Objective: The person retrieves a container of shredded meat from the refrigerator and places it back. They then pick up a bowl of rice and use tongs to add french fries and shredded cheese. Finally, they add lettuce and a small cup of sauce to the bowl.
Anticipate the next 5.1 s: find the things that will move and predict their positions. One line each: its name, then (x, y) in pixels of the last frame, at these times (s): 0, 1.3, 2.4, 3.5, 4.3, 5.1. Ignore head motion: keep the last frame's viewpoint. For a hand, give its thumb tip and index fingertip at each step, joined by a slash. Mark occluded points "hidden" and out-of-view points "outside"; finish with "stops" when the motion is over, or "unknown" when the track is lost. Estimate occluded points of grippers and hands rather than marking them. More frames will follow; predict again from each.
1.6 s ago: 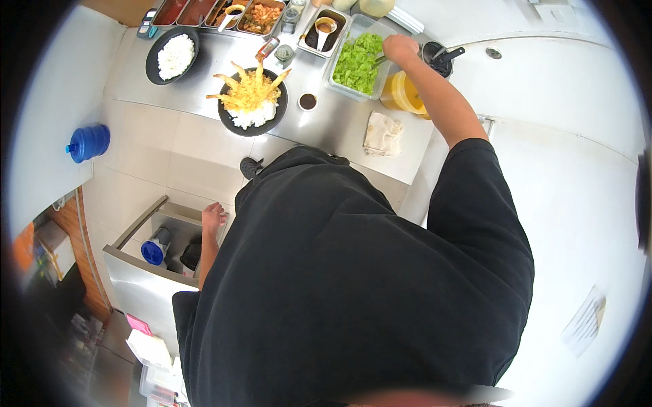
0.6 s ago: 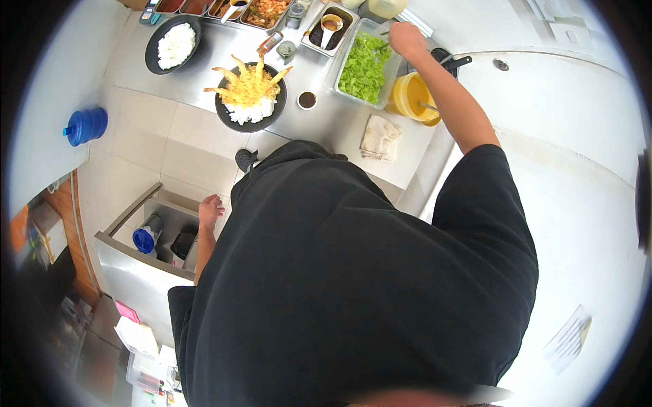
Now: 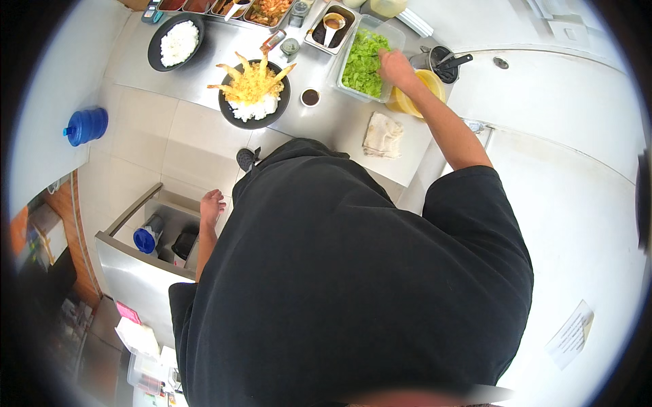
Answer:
metal tongs: (380, 63) (434, 36) (276, 96) (296, 90) (270, 99) (304, 85)
bunch of green lettuce leaves: (369, 49) (385, 20) (259, 108) (261, 106) (258, 108) (261, 104)
left hand: (218, 191)/(218, 189) (245, 121)/(240, 112) (242, 125)/(234, 114) (242, 123)/(235, 113) (241, 127)/(236, 118) (245, 127)/(243, 118)
right hand: (381, 62)/(384, 62) (435, 43)/(441, 40) (277, 101)/(288, 93) (296, 99)/(302, 87) (273, 105)/(282, 96) (310, 94)/(317, 78)

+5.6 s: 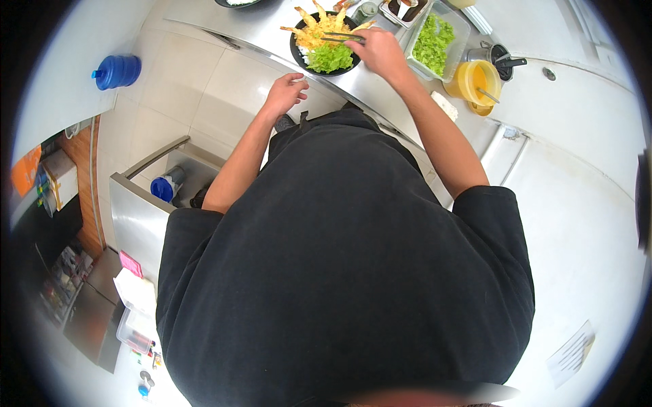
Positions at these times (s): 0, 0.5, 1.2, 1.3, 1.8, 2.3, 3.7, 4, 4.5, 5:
metal tongs: (344, 37) (347, 34) (373, 54) (377, 53) (368, 62) (397, 47) hidden hidden hidden hidden
small cup of dark sauce: (375, 64) (375, 64) (375, 64) (375, 64) (375, 64) (375, 64) (379, 65) (356, 53) (307, 53) (306, 52)
left hand: (305, 82)/(303, 76) (295, 91)/(292, 84) (293, 98)/(291, 91) (291, 99)/(289, 93) (278, 112)/(274, 108) (264, 120)/(261, 117) (249, 156)/(246, 154) (255, 149)/(253, 147) (240, 166)/(239, 164) (240, 164)/(239, 161)
right hand: (348, 44)/(357, 35) (353, 41)/(360, 34) (373, 59)/(380, 56) (376, 58)/(383, 53) (367, 66)/(372, 59) (404, 58)/(414, 52) (386, 75)/(381, 58) (365, 64)/(357, 42) (321, 60)/(307, 44) (317, 62)/(307, 42)

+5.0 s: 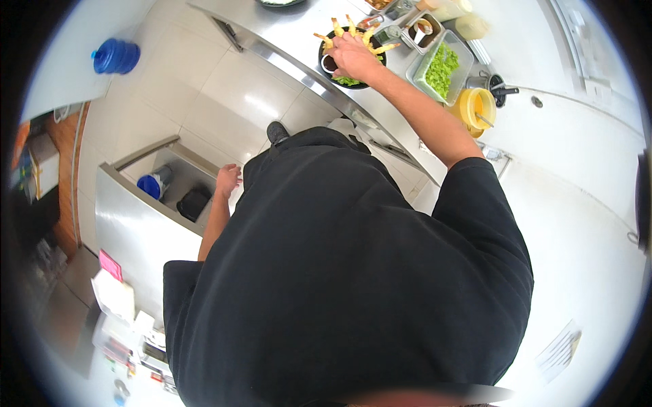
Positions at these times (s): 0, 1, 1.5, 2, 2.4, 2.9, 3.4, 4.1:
small cup of dark sauce: (330, 63) (315, 51) stops
black bowl of rice and fried shrimp: (351, 57) (346, 59) (328, 48) (330, 37) stops
squeeze bottle of orange sauce: (432, 3) (432, 3) (432, 3) outside outside (368, 22) (376, 21) (376, 28)
left hand: (238, 168)/(236, 165) (308, 71)/(306, 70) (295, 67)/(289, 67) (255, 120)/(252, 118) (238, 156)/(236, 153) (225, 119)/(226, 119) (218, 149)/(219, 149) (219, 142)/(222, 142)
right hand: (337, 74)/(330, 54) (381, 75)/(374, 66) (423, 45)/(426, 45) outside/(442, 8) outside (401, 62)/(405, 45) (407, 44)/(403, 30) (399, 40)/(399, 36)

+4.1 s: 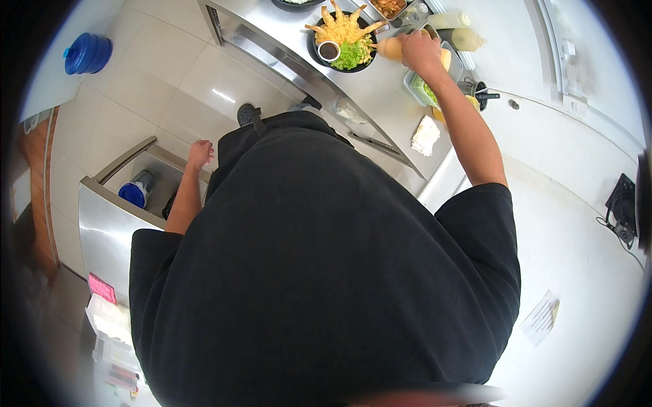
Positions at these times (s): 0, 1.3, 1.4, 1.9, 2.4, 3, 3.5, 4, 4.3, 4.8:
squeeze bottle of orange sauce: (411, 52) (399, 60) (410, 75) (456, 3) (433, 7) stops
glass shaker of green seasoning: (398, 43) (398, 43) (398, 43) (398, 43) (398, 43) (408, 56) (398, 54) (387, 47) (381, 45) (381, 52)
left hand: (208, 143)/(210, 142) (208, 141)/(211, 143) (209, 141)/(212, 143) (219, 149)/(218, 149) (240, 141)/(234, 139) (198, 142)/(197, 140) (198, 148)/(196, 147) stops
right hand: (407, 51)/(406, 46) (399, 71)/(400, 55) (400, 77)/(403, 59) outside/(465, 7) (407, 40)/(421, 39) (398, 49)/(401, 50) (394, 53)/(397, 53) (385, 47)/(395, 49) (380, 43)/(399, 43) (378, 50)/(402, 48)

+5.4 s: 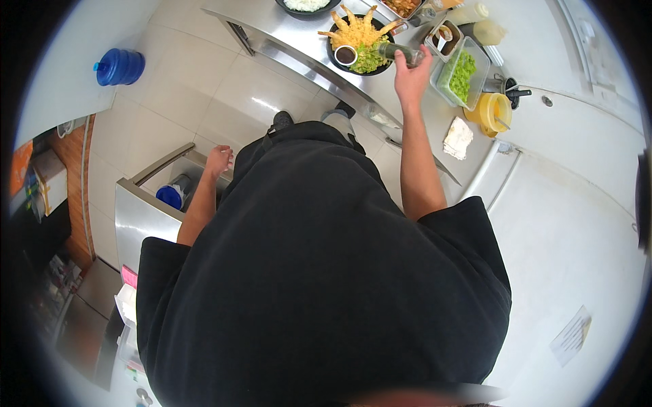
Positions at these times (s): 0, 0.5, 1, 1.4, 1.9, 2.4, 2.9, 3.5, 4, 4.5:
glass shaker of green seasoning: (399, 53) (406, 47) (411, 28) (411, 23) (414, 20) (418, 17) (399, 18) (377, 20) (392, 18) (404, 19)
right hand: (395, 53)/(419, 47) (408, 44)/(429, 42) (407, 28)/(429, 26) (413, 21)/(437, 18) outside (402, 7)/outside (376, 2)/outside (378, 19)/(397, 6) (385, 13)/(406, 1) (407, 10)/(427, 3)

